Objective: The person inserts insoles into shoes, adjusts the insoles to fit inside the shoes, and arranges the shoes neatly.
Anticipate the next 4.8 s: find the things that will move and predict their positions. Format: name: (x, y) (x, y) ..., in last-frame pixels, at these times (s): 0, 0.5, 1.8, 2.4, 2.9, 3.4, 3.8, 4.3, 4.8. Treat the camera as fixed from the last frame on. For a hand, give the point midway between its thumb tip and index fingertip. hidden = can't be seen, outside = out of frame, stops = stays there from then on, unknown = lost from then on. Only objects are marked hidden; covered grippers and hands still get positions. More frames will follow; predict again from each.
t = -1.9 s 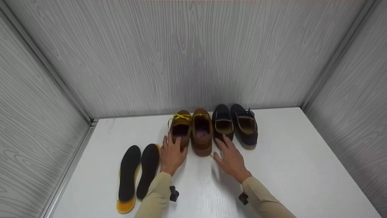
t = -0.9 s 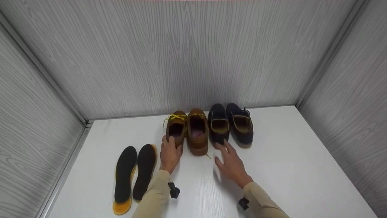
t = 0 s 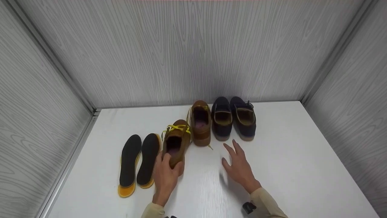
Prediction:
brown shoe with yellow laces: (176, 142) (183, 158) (185, 166) (184, 166) (184, 166) (185, 166) (191, 166) (205, 167) (205, 168)
left hand: (175, 157) (185, 175) (181, 149) (181, 136) (182, 135) (181, 134) (179, 133) (183, 144) (183, 148)
right hand: (221, 148) (218, 155) (191, 157) (191, 157) (191, 158) (192, 161) (199, 156) (210, 153) (210, 152)

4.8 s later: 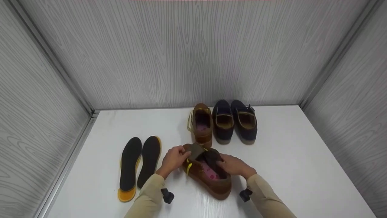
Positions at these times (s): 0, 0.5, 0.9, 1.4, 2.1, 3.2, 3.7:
brown shoe with yellow laces: (207, 171) (207, 171) (204, 174) (200, 181) (196, 176) hidden (196, 176)
black insole: (130, 163) (130, 163) (130, 163) (130, 163) (130, 162) (127, 161) (136, 155)
left hand: (185, 151) (184, 150) (169, 150) (144, 153) (129, 155) (124, 162) (131, 156)
right hand: (213, 156) (213, 159) (216, 165) (208, 182) (201, 175) unknown

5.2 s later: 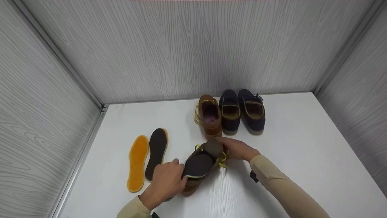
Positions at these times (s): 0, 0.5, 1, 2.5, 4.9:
brown shoe with yellow laces: (207, 166) (206, 166) (206, 166) (200, 160) (200, 160)
black insole: (188, 171) (197, 165) (202, 162) (198, 159) hidden
left hand: (180, 172) (186, 167) (192, 164) (192, 159) unknown

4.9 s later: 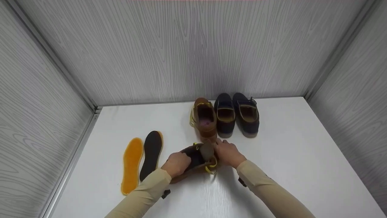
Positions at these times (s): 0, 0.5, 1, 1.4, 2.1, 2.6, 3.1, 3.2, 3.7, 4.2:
brown shoe with yellow laces: (195, 163) (192, 163) (193, 163) (192, 163) (199, 168) (207, 174) stops
black insole: hidden (188, 163) (188, 163) (188, 162) (196, 168) (207, 177) (210, 179) (210, 180) (210, 179) (210, 182)
right hand: (211, 149) (211, 151) (205, 169) (189, 176) (205, 174) (219, 171) (220, 159) (215, 154) (210, 150) (211, 158)

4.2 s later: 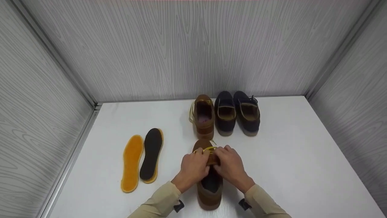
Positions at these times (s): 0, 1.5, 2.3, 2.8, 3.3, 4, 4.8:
brown shoe with yellow laces: (209, 174) (208, 174) (208, 175) (208, 175) (208, 175) (207, 176) (189, 153)
black insole: (210, 180) (210, 183) (211, 184) (211, 183) (210, 183) (210, 181) (191, 158)
left hand: (205, 156) (204, 162) (204, 163) (203, 164) (193, 174) (197, 179) (177, 158)
right hand: (212, 157) (213, 163) (212, 162) (214, 164) (218, 165) (213, 177) (196, 155)

